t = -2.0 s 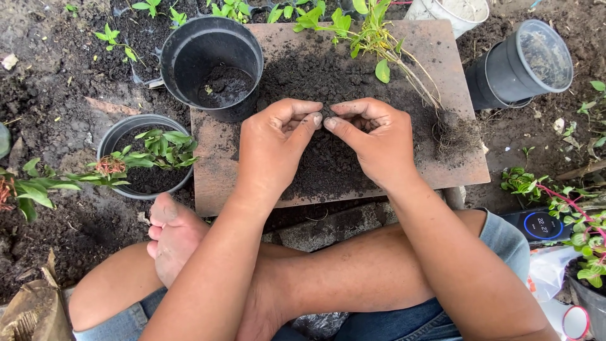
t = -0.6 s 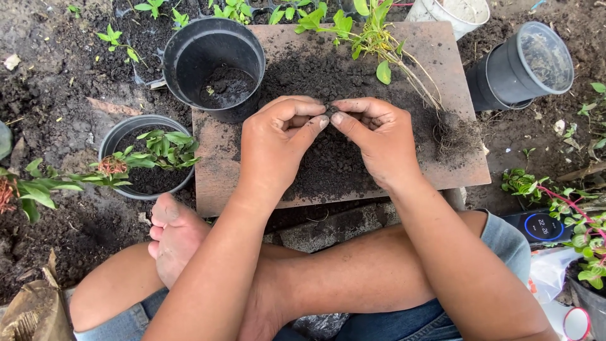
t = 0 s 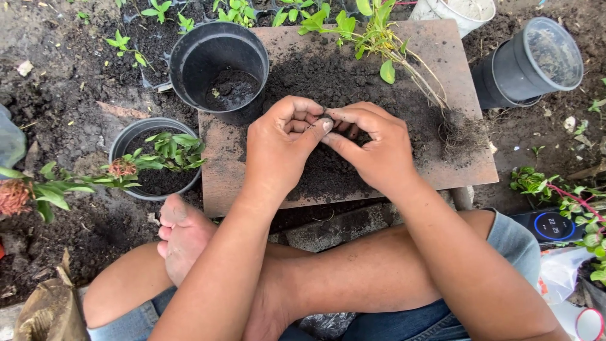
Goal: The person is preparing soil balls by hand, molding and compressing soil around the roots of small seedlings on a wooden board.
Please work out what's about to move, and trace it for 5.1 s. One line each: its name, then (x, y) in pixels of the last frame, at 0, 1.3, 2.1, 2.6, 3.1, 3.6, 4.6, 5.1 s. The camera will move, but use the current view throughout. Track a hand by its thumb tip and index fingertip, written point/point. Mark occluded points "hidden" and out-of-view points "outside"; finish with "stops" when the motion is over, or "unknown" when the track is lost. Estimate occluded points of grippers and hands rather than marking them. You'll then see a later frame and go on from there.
left hand: (322, 124)/(318, 112) (314, 115)/(316, 106) (319, 146)/(316, 99) (307, 122)/(314, 104) (307, 126)/(321, 103) (323, 142)/(325, 113) (309, 117)/(307, 104) (313, 120)/(316, 113)
right hand: (327, 137)/(333, 114) (352, 111)/(356, 102) (345, 142)/(350, 92) (347, 126)/(340, 113) (366, 126)/(355, 100) (370, 117)/(370, 88) (335, 110)/(342, 99) (336, 106)/(336, 103)

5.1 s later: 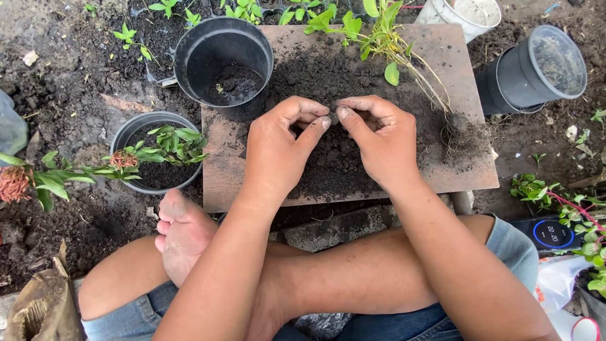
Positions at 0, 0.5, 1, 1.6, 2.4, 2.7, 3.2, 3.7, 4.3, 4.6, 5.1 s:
left hand: (321, 121)/(324, 114) (316, 120)/(317, 114) (315, 121)/(320, 114) (319, 125)/(319, 117) (314, 136)/(316, 106) (317, 128)/(320, 110) (331, 128)/(330, 91) (325, 127)/(329, 112) (317, 120)/(316, 107) (314, 118)/(310, 109) (313, 119)/(321, 104)
right hand: (344, 108)/(343, 105) (338, 124)/(338, 112) (336, 122)/(336, 111) (333, 123)/(338, 111) (337, 124)/(335, 102) (336, 121)/(331, 109) (347, 104)/(348, 95) (338, 116)/(338, 105) (333, 124)/(329, 110) (342, 120)/(341, 110) (341, 122)/(334, 100)

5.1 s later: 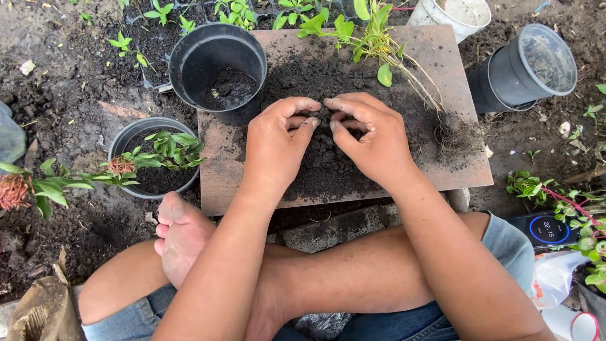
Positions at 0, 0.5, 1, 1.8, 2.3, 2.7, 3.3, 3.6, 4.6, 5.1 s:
left hand: (308, 120)/(316, 105) (313, 118)/(317, 111) (312, 118)/(314, 111) (320, 123)/(315, 105) (310, 115)/(311, 104) (312, 120)/(314, 110) (315, 124)/(312, 118) (311, 115)/(313, 106) (310, 134)/(316, 116) (308, 119)/(315, 109)
right hand: (336, 122)/(329, 100) (330, 121)/(328, 110) (333, 120)/(331, 101) (329, 124)/(327, 105) (331, 123)/(337, 111) (327, 125)/(327, 104) (334, 123)/(325, 112) (346, 111)/(340, 99) (345, 129)/(339, 105) (348, 120)/(347, 106)

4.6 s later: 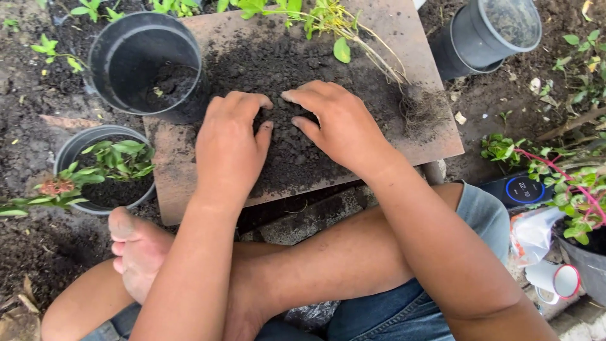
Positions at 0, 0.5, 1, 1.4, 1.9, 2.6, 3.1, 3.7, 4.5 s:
pile of dark clumpy soil: (284, 116) (278, 118) (280, 115) (293, 94) (309, 128) (300, 135) (291, 141) (299, 139) (307, 140)
left hand: (265, 128)/(266, 107) (256, 112)/(259, 101) (267, 146)/(235, 117) (266, 175)/(230, 123) (267, 181)/(260, 148) (279, 165)/(276, 139) (271, 168)/(273, 149) (275, 163)/(272, 130) (278, 154)/(286, 135)
right hand: (298, 118)/(288, 94) (299, 108)/(294, 94) (332, 133)/(333, 89) (358, 132)/(359, 86) (361, 136)/(354, 120) (331, 154)/(316, 138) (325, 150)/(312, 132) (338, 144)/(319, 119) (335, 127)/(327, 103)

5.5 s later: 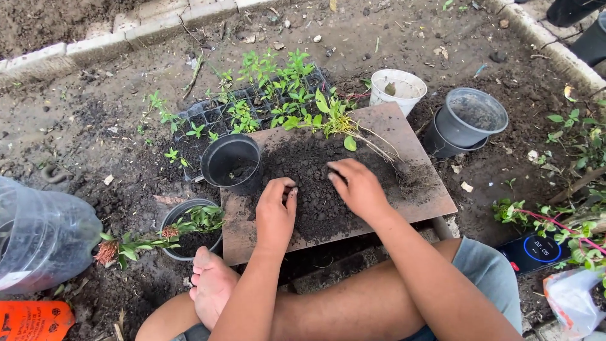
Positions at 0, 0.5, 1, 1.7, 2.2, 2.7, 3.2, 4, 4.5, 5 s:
left hand: (292, 190)/(293, 184) (313, 202)/(308, 182) (312, 198)/(309, 185) (316, 203)/(307, 180) (302, 203)/(306, 190) (296, 203)/(293, 184) (295, 190)/(296, 184) (308, 214)/(304, 180) (299, 207)/(300, 185) (302, 200)/(303, 180)
right hand: (332, 177)/(328, 166) (329, 186)/(320, 175) (327, 190)/(323, 180) (328, 198)/(321, 180) (328, 188)/(321, 179) (336, 213)/(330, 186) (315, 200)/(310, 179) (324, 212)/(314, 186) (327, 207)/(318, 192) (328, 209)/(327, 180)

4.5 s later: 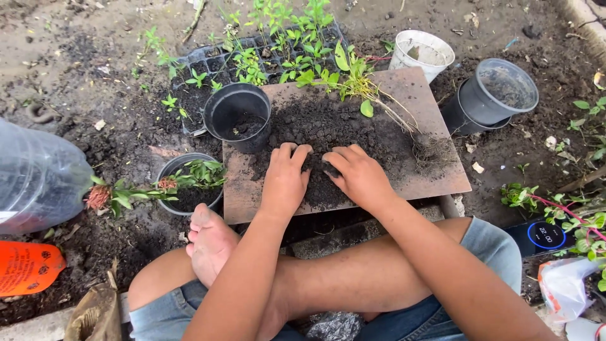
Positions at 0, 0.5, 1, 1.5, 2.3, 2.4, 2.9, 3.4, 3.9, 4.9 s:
pile of dark clumpy soil: (316, 152) (324, 153) (322, 154) (322, 155) (329, 154) (329, 155) (330, 154) (328, 157) (328, 156) (336, 155)
left hand: (305, 171)/(309, 148) (310, 164)/(313, 142) (312, 164)/(314, 149) (320, 171)/(318, 145) (312, 162)/(312, 153) (311, 159)/(311, 152) (323, 169)/(325, 145) (320, 163)/(324, 151) (315, 160)/(312, 150) (313, 155)/(314, 142)
right hand: (335, 173)/(327, 157) (337, 175)/(338, 144) (336, 171)/(330, 153) (331, 166)/(321, 154) (354, 180)/(346, 167) (353, 176)/(346, 165) (341, 168)/(340, 142) (337, 161)/(334, 154) (344, 151)/(338, 143) (374, 139)/(374, 125)

